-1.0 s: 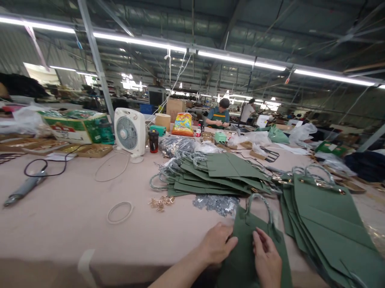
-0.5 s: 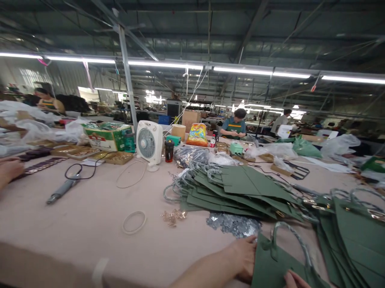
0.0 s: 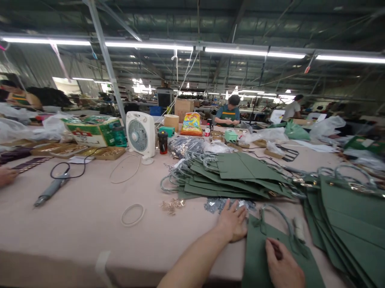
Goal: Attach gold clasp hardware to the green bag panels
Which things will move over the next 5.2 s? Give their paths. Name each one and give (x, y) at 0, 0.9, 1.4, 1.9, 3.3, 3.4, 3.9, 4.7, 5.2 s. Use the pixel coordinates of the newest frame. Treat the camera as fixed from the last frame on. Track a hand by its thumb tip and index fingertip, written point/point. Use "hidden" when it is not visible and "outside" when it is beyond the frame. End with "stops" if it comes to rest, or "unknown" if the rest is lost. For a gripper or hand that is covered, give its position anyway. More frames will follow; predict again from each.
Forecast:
gold clasp: hidden hidden hidden hidden hidden hidden (190, 217) (211, 222) (226, 225)
left hand: (251, 230)/(251, 212) (239, 271)/(240, 248) (234, 266)/(232, 246) (174, 217)/(174, 207) (183, 213)/(191, 206) (185, 218)/(193, 209) (185, 219)/(189, 207) (192, 221)/(198, 216) (225, 229)/(229, 220)

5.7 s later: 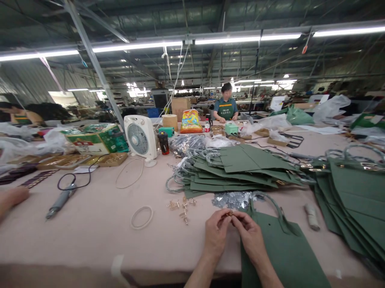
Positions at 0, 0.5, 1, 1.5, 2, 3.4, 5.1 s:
green bag panel with handle: (280, 254) (280, 254) (280, 254) (280, 254) (280, 254) (280, 254) (291, 287)
gold clasp: (229, 214) (227, 214) (227, 214) (229, 215) (226, 214) (227, 213) (281, 223)
left hand: (229, 218)/(230, 211) (226, 217)/(225, 209) (228, 218)/(229, 212) (228, 217)/(228, 214) (227, 217)/(226, 211) (226, 218)/(224, 207) (264, 220)/(253, 210)
right hand: (233, 218)/(231, 215) (232, 218)/(231, 215) (232, 218)/(231, 217) (233, 220)/(231, 220) (232, 218)/(228, 217) (231, 217)/(227, 210) (284, 225)/(281, 220)

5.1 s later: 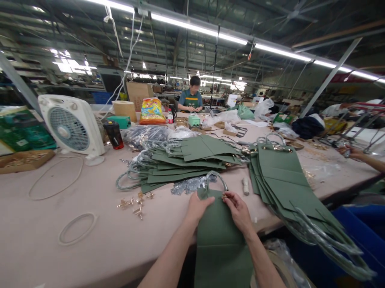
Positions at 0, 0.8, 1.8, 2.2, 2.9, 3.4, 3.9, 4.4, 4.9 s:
green bag panel with handle: (223, 242) (219, 232) (216, 226) (217, 234) (216, 236) (215, 234) (214, 227) (216, 229) (216, 235)
gold clasp: (224, 197) (222, 197) (218, 195) (217, 195) (216, 196) (214, 196) hidden hidden hidden
left hand: (212, 198)/(205, 191) (207, 197)/(208, 197) (201, 198)/(208, 203) (201, 197)/(209, 202) (201, 198)/(208, 203) (200, 198)/(208, 203) (200, 196)/(207, 200) stops
right hand: (225, 198)/(225, 194) (225, 200)/(223, 196) (220, 197)/(217, 194) (221, 198)/(216, 194) (219, 199)/(214, 194) (216, 199)/(211, 196) stops

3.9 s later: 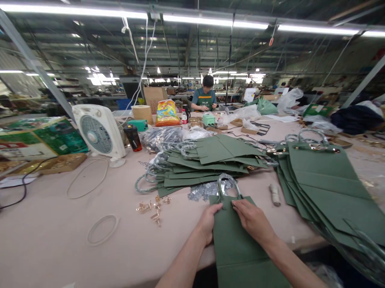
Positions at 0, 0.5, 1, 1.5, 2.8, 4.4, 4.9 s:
green bag panel with handle: (242, 248) (244, 251) (245, 257) (243, 255) (237, 254) (231, 243) (214, 233)
left hand: (221, 206)/(229, 210) (222, 206)/(228, 207) (222, 205)/(230, 209) (222, 205)/(227, 206) (220, 203)/(226, 206) (221, 205)/(225, 209) (217, 228)/(207, 209)
right hand: (237, 208)/(231, 205) (237, 208)/(231, 204) (238, 208)/(232, 203) (238, 207)/(232, 202) (240, 209)/(237, 198) unknown

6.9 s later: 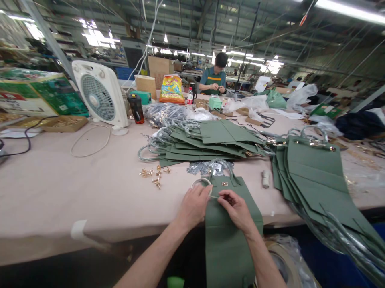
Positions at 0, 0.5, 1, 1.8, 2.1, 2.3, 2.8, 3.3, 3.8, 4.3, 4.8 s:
thin white tape roll: (202, 190) (197, 193) (195, 194) (194, 190) hidden hidden hidden hidden (105, 184) stops
left hand: (209, 198)/(214, 189) (212, 202)/(213, 202) (211, 199)/(210, 202) (207, 193)/(211, 197) (167, 174)/(173, 171) (124, 165)/(127, 158) (120, 183)/(126, 175) (118, 181)/(125, 168) (190, 189)/(197, 179) (227, 190)/(228, 183) (224, 188)/(225, 179)
right hand: (219, 199)/(219, 195) (218, 201)/(218, 193) (216, 200)/(215, 201) (221, 195)/(221, 198) (227, 192)/(227, 190) (237, 188)/(234, 187) (235, 182)/(233, 183) (235, 181)/(233, 181) (233, 180)/(230, 184) (228, 181)/(226, 183) (227, 180)/(225, 182)

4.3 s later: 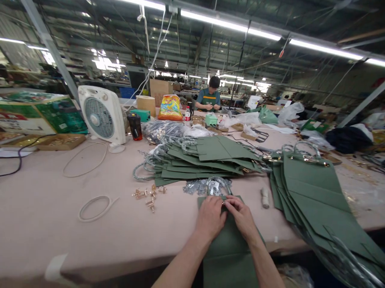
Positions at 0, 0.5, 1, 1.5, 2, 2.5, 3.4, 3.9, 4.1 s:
green bag panel with handle: (227, 246) (227, 246) (227, 246) (227, 246) (227, 246) (227, 246) (224, 254) (224, 242) (224, 245)
left hand: (226, 213)/(226, 204) (223, 211)/(223, 200) (221, 211)/(223, 201) (221, 211)/(225, 200) (222, 209)/(228, 203) (224, 203)/(225, 204) (210, 201)/(203, 191) (217, 200)/(220, 201) (217, 200)/(219, 201)
right hand: (226, 203)/(224, 205) (225, 201)/(224, 204) (225, 201)/(224, 201) (229, 200)/(229, 197) (228, 203)/(223, 202) stops

